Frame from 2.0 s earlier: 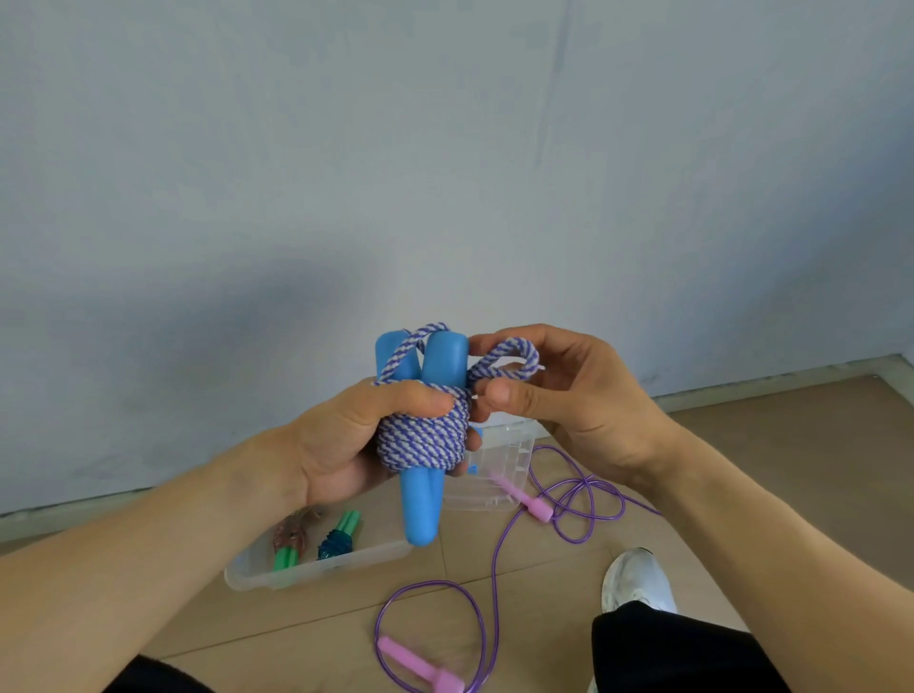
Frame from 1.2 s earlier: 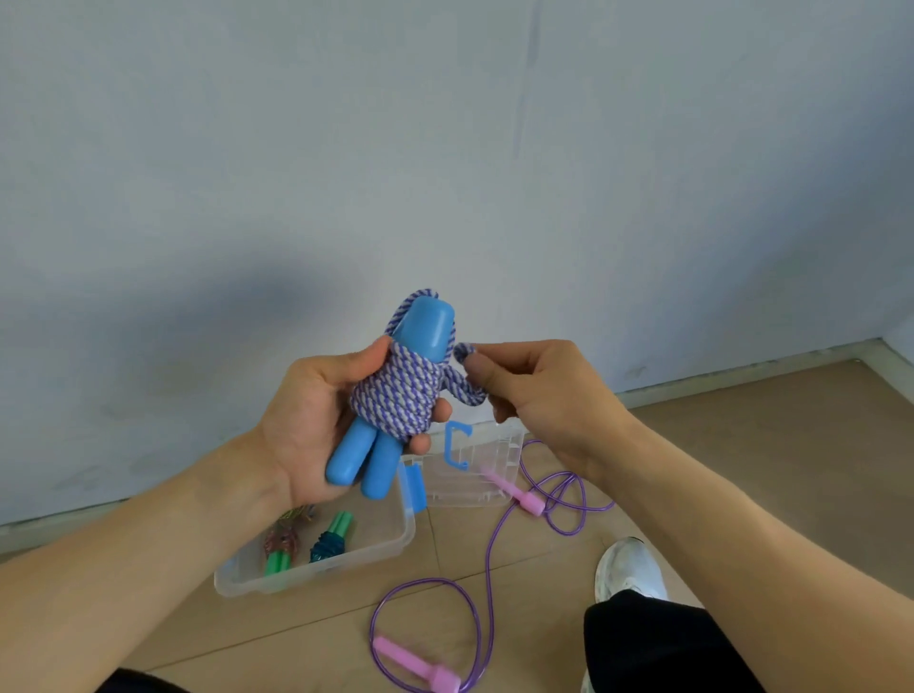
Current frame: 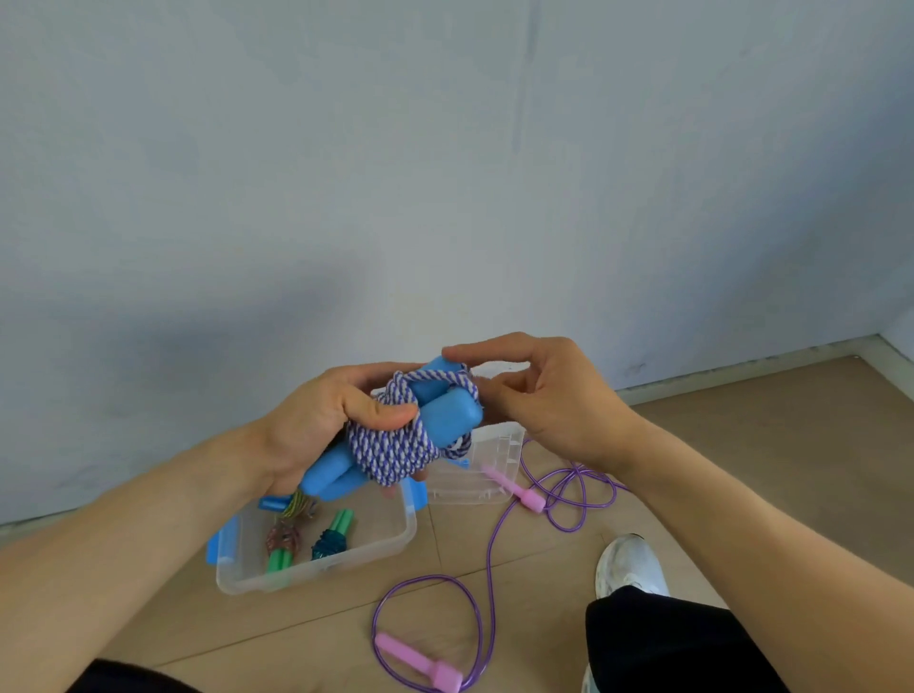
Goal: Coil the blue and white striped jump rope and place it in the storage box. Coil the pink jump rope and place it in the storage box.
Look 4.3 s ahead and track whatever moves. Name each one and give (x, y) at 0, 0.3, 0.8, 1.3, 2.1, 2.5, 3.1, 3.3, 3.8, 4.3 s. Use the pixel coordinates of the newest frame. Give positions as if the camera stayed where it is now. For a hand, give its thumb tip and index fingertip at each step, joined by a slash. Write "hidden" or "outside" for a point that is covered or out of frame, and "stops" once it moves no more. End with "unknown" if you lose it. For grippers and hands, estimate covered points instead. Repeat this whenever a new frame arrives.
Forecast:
blue and white striped jump rope: (396, 436) (407, 444) (424, 443) (395, 459) (305, 498) (349, 492) (360, 509) stops
pink-handled jump rope with purple cord: (516, 500) (516, 500) (516, 500) (516, 500) (516, 500) (516, 500) (516, 500) (446, 509) (489, 503) (538, 541)
left hand: (430, 426)/(452, 382) (423, 429)/(457, 395) (443, 462)/(463, 431) (399, 494)/(407, 449) (270, 451)/(282, 470) (295, 545)/(294, 550) (410, 616)/(407, 612) (418, 671)/(430, 623) (452, 565)/(441, 572) (455, 473)/(455, 490)
right hand: (470, 384)/(445, 356) (481, 365)/(470, 362) (447, 413)/(429, 402) (394, 440)/(394, 426) (296, 459)/(309, 470) (356, 478)/(367, 488) (515, 494)/(518, 495) (512, 583)/(513, 578) (559, 504)/(582, 497) (630, 496)/(589, 471)

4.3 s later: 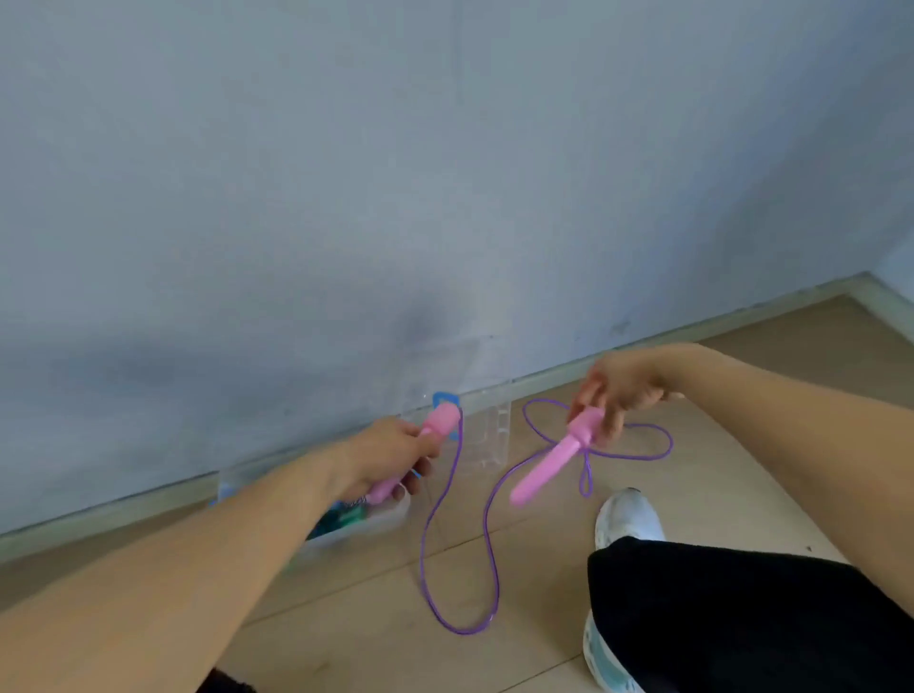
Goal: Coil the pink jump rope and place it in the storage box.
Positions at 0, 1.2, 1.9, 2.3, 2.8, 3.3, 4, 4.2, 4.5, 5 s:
pink-handled jump rope with purple cord: (497, 489) (403, 393) (339, 292) (314, 303) (360, 336) (440, 379) (280, 319) (262, 317) (330, 347) (426, 356)
left hand: (435, 442)/(436, 458) (420, 388)/(416, 424) (345, 282)/(367, 296) (331, 285)/(339, 299) (403, 335)/(400, 347) (469, 415)/(455, 428) (323, 333)/(319, 339) (304, 335)/(301, 342) (365, 371)/(358, 374) (466, 384)/(462, 397)
right hand: (607, 448)/(567, 428) (452, 392)/(428, 320) (514, 348)/(541, 349) (626, 371)/(651, 379) (551, 421)/(561, 419) (486, 440)/(502, 443) (611, 339)/(611, 351) (619, 359)/(619, 367) (682, 321)/(696, 339) (442, 346)/(427, 402)

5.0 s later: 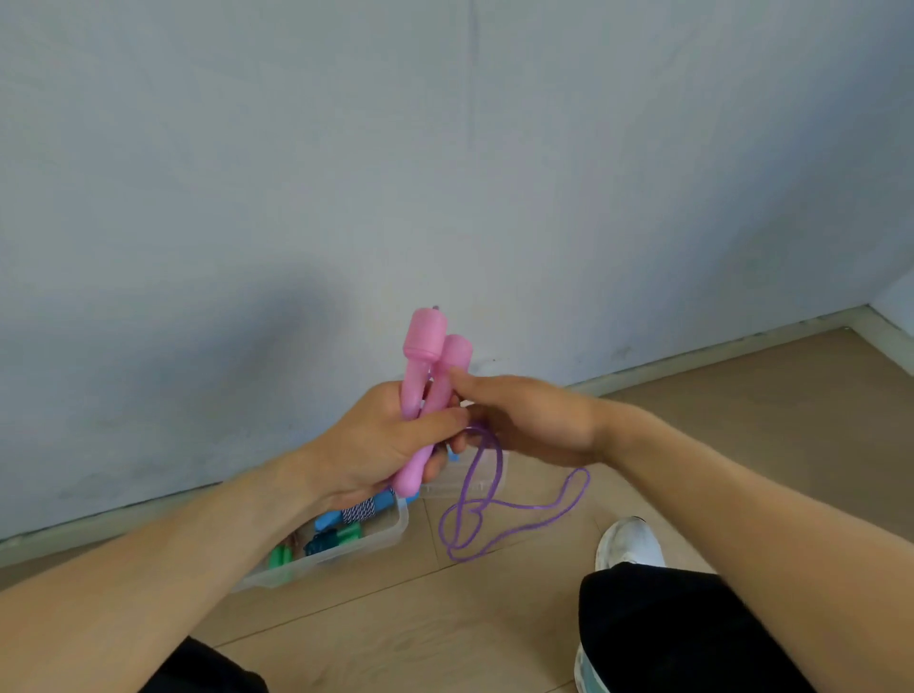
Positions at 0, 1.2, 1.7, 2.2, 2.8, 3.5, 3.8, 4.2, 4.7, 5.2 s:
pink-handled jump rope with purple cord: (428, 389) (428, 351) (403, 348) (415, 391) (473, 459) (447, 449) (418, 368) (396, 357) (431, 435) (481, 500)
left hand: (467, 417)/(462, 430) (445, 393)/(441, 411) (414, 391)/(391, 409) (370, 424)/(377, 404) (486, 477)/(427, 490) (453, 384)/(454, 477) (401, 298)/(455, 413) (379, 309)/(393, 401) (429, 394)/(403, 434) (501, 545)/(430, 512)
right hand: (444, 381)/(428, 434) (503, 300)/(451, 293) (427, 372)/(415, 400) (399, 432)/(389, 447) (437, 427)/(472, 433) (439, 387)/(437, 397) (447, 356)/(460, 382) (439, 372)/(435, 404) (429, 426)/(469, 445) (459, 415)/(478, 408)

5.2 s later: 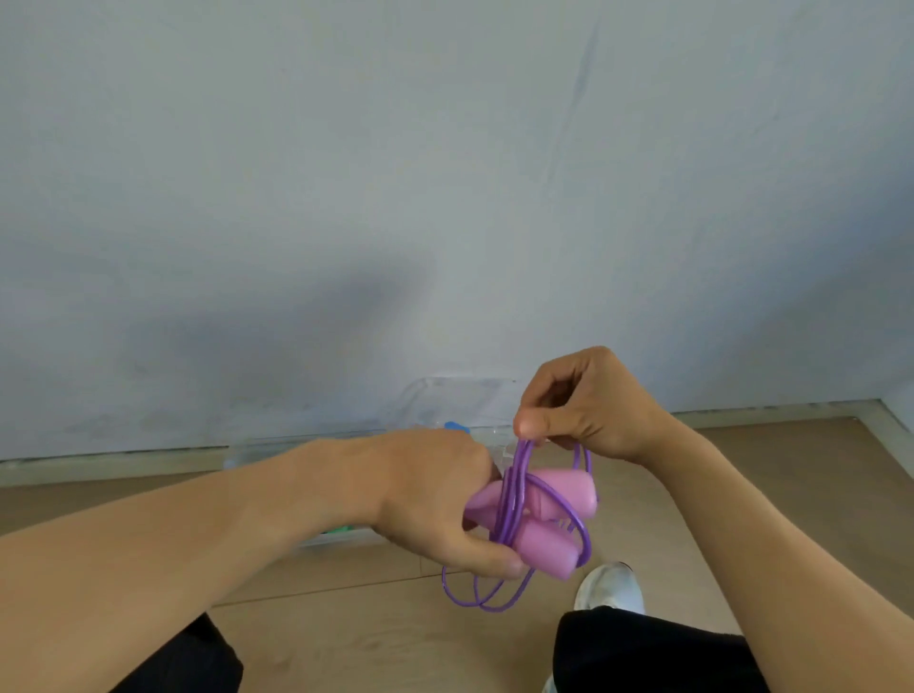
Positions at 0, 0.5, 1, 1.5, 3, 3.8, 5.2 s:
pink-handled jump rope with purple cord: (516, 514) (447, 352) (455, 342) (459, 311) (477, 327) (495, 465) (456, 445)
left hand: (529, 561)/(461, 516) (454, 412)/(432, 408) (470, 392)/(456, 416) (475, 349)/(465, 377) (485, 366)/(458, 386) (452, 452)/(451, 453) (432, 483)/(411, 479)
right hand: (509, 428)/(524, 425) (467, 390)/(462, 394) (482, 329)/(470, 378) (474, 354)/(456, 367) (507, 350)/(500, 390) (486, 478)/(514, 450) (465, 471)/(461, 452)

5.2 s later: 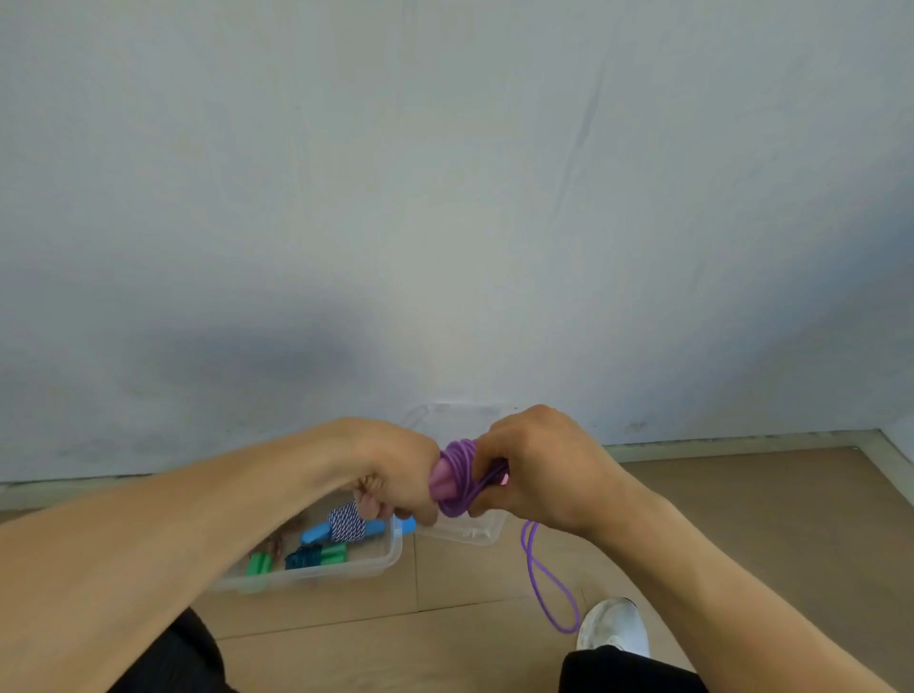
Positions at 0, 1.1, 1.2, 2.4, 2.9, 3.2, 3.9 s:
pink-handled jump rope with purple cord: (460, 477) (465, 397) (458, 406) (518, 515) (484, 390) (452, 386) (519, 537)
left hand: (434, 516)/(413, 512) (448, 450)/(448, 429) (436, 454)/(437, 437) (500, 510)/(488, 507) (482, 434)/(467, 418) (425, 414)/(419, 415) (484, 508)/(485, 506)
right hand: (469, 506)/(465, 486) (477, 439)/(473, 464) (478, 463)/(489, 483) (499, 439)/(527, 448) (502, 405)/(510, 426) (472, 450)/(483, 468) (483, 513)/(512, 474)

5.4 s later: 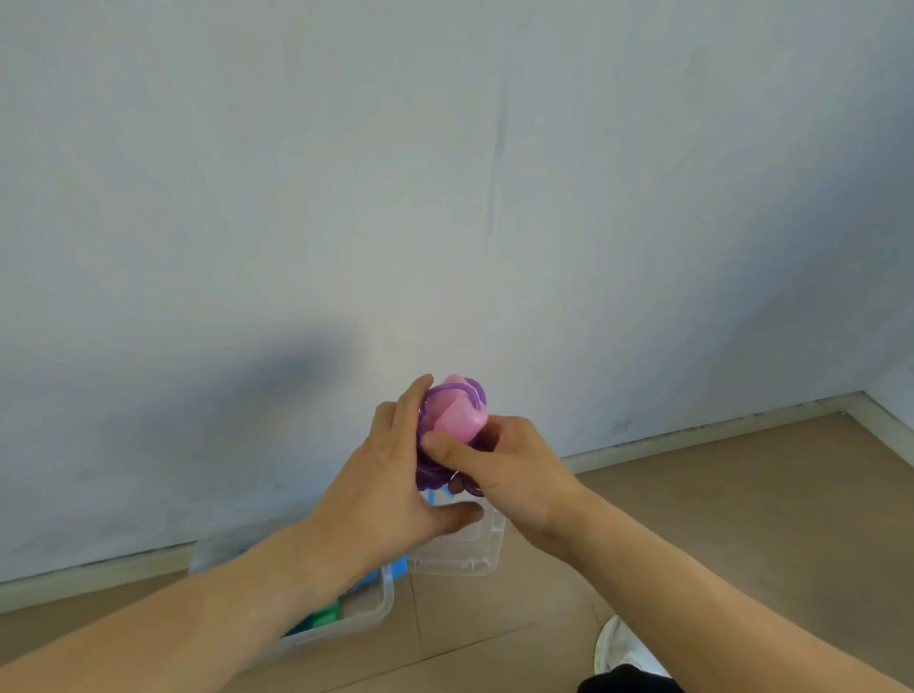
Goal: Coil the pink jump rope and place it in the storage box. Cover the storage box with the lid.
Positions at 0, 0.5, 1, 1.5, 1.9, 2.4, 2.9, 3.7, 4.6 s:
pink-handled jump rope with purple cord: (447, 436) (411, 431) (419, 436) (404, 433) (424, 459) (407, 479) (419, 501) (381, 498) (276, 558)
left hand: (487, 508)/(436, 366) (454, 445)/(439, 412) (460, 438)/(450, 426) (447, 443)/(438, 415) (459, 493)/(452, 441) (437, 526)/(445, 485) (435, 546)/(441, 507) (384, 498)/(345, 486) (232, 566)/(197, 596)
right hand: (429, 439)/(427, 447) (442, 439)/(449, 413) (483, 394)/(480, 372) (441, 400)/(440, 369) (449, 432)/(462, 376) (432, 471)/(441, 438) (465, 503)/(462, 491) (424, 426)/(431, 435) (333, 536)/(333, 543)

